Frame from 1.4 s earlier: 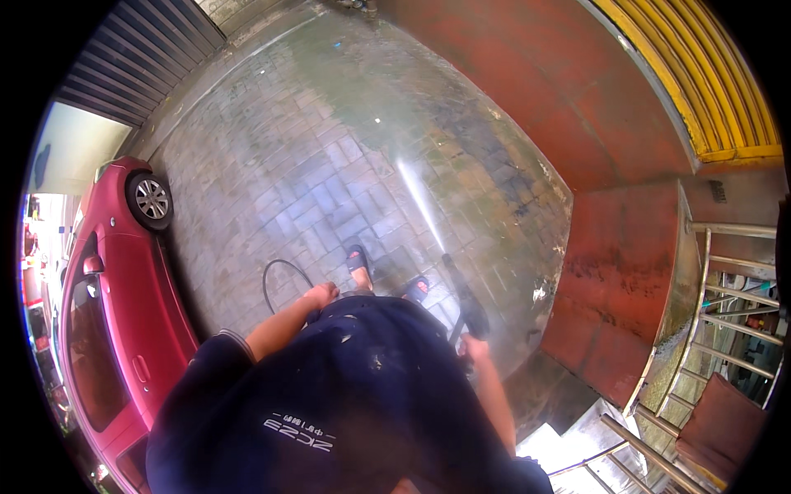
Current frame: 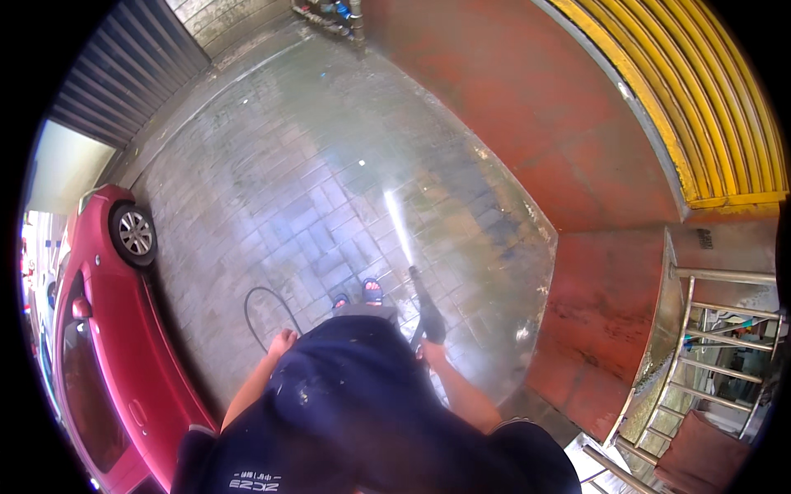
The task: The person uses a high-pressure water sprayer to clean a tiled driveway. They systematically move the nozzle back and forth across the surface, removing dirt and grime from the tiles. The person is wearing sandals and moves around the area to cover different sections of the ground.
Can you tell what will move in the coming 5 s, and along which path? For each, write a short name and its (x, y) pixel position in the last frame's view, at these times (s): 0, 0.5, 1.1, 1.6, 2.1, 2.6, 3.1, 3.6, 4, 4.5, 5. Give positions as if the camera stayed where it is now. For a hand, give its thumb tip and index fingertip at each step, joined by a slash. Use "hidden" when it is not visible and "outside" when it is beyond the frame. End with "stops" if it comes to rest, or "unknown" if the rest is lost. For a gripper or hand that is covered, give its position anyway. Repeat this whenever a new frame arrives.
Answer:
black pressure washer spray gun: (430, 317) (443, 315) (448, 323) (452, 330) (447, 315) (459, 308) (455, 293) (471, 319) (480, 320) (483, 372) (493, 376)
black pressure washer hose: (263, 290) (268, 283) (267, 285) (264, 278) (264, 284) (263, 279) (263, 278) (272, 277) (266, 279) (270, 277) (269, 287)
left hand: (297, 334)/(296, 336) (293, 337)/(292, 341) (299, 327)/(298, 328) (295, 324)/(293, 325) (290, 330)/(289, 331) (295, 330)/(293, 331) (295, 330)/(292, 331) (296, 328)/(294, 329) (299, 328)/(296, 328) (299, 326)/(296, 325) (299, 320)/(297, 319)
right hand: (421, 341)/(420, 348) (431, 343)/(435, 347) (435, 347)/(437, 352) (436, 352)/(437, 356) (433, 337)/(434, 339) (443, 329)/(443, 332) (442, 316)/(442, 319) (456, 337)/(453, 344) (461, 338)/(457, 348) (464, 385)/(460, 391) (473, 397)/(465, 401)

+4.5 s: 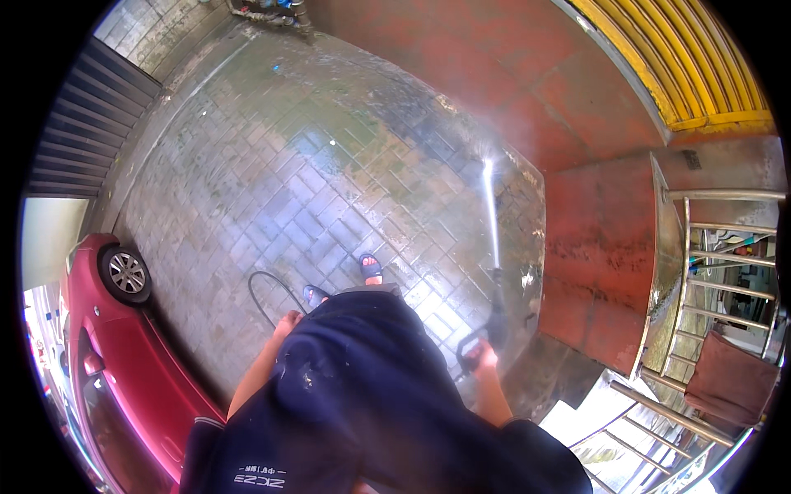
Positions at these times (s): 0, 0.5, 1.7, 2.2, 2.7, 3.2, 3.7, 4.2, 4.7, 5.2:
black pressure washer spray gun: (498, 321) (509, 324) (479, 293) (472, 276) (500, 260) (485, 237) (476, 223) (474, 238) (473, 257) (499, 286)
black pressure washer hose: (265, 273) (266, 282) (254, 294) (253, 293) (254, 289) (254, 292) (254, 291) (253, 289) (255, 285) (265, 282)
right hand: (481, 339)/(479, 345) (493, 349)/(486, 355) (473, 324)/(473, 332) (465, 305)/(467, 313) (493, 279)/(493, 294) (478, 258)/(480, 270) (469, 245)/(472, 255) (467, 265)/(469, 272) (465, 281)/(468, 289) (488, 307)/(488, 314)

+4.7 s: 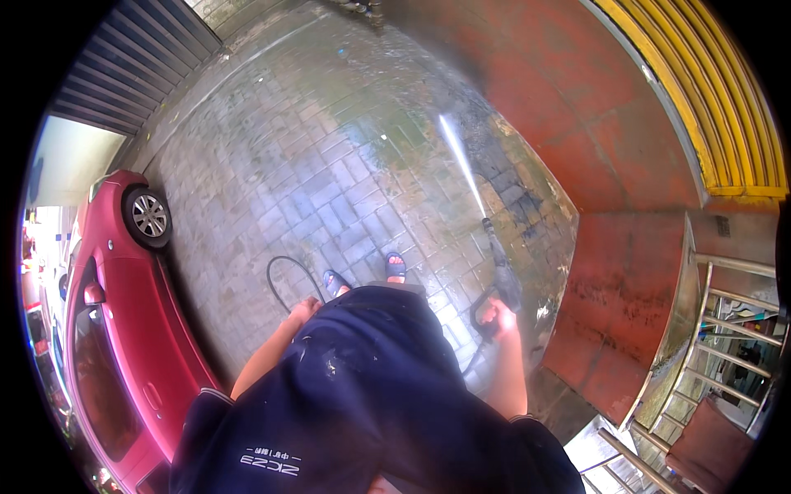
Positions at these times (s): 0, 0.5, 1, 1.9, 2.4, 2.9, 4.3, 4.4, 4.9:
black pressure washer spray gun: (506, 279) (522, 313) (529, 363) (487, 345) (465, 320) (443, 308) (405, 207) (403, 207) (374, 229)
black pressure washer hose: (284, 257) (295, 257) (306, 257) (288, 261) (273, 261) (265, 257) (255, 202) (255, 203) (256, 208)
right hand: (493, 301)/(494, 309) (507, 330)/(506, 337) (510, 375)/(507, 381) (470, 364)/(465, 370) (450, 343)/(449, 350) (431, 327)/(433, 335) (396, 229)/(396, 234) (392, 231)/(393, 236) (357, 250)/(357, 255)

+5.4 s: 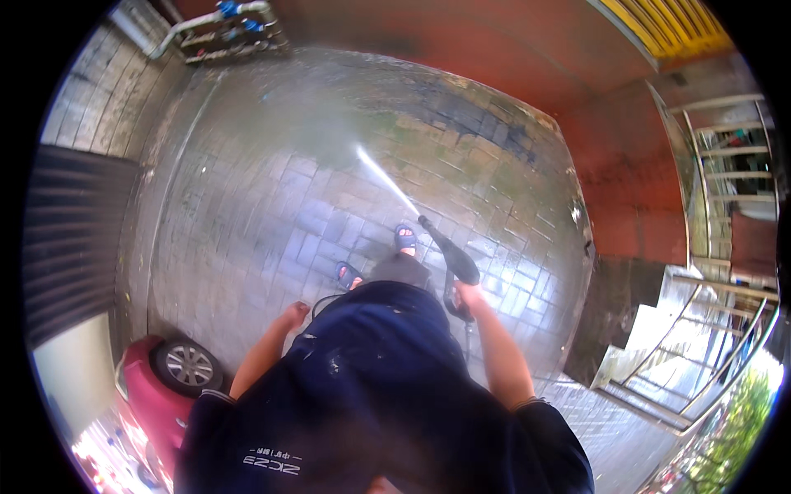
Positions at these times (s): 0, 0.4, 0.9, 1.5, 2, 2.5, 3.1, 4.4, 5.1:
black pressure washer spray gun: (456, 259) (492, 301) (511, 299) (523, 305) (530, 308) (533, 302) (519, 287) (502, 283) (496, 279)
black pressure washer hose: (324, 299) (326, 292) (343, 295) (364, 298) (365, 290) hidden hidden hidden hidden
left hand: (310, 309)/(308, 309) (321, 307)/(317, 306) (385, 303)/(380, 301) (388, 305)/(381, 301) (390, 302)/(383, 298) (387, 301)/(378, 296) (383, 302)/(376, 299) stops
right hand: (455, 285)/(457, 290) (480, 319)/(481, 323) (501, 318)/(498, 321) (508, 322)/(509, 326) (516, 327)/(516, 330) (517, 319)/(516, 323) (510, 307)/(507, 312) (498, 305)/(499, 309) (493, 304)/(493, 308)

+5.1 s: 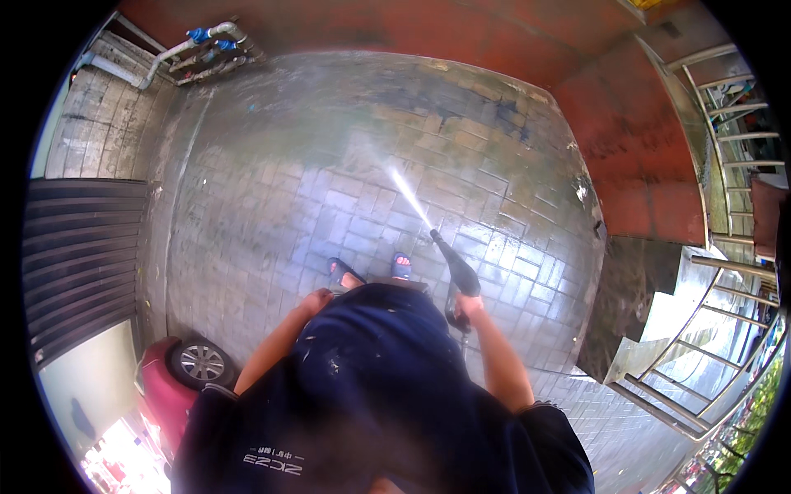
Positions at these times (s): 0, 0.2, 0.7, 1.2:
black pressure washer spray gun: (460, 269) (457, 266) (440, 264) (428, 260)
left hand: (335, 295)/(332, 295) (331, 296)/(330, 297) (326, 298)/(326, 297) (310, 299)/(310, 299)
right hand: (456, 296)/(457, 301) (451, 295)/(452, 298) (440, 292)/(441, 300) (426, 286)/(426, 292)

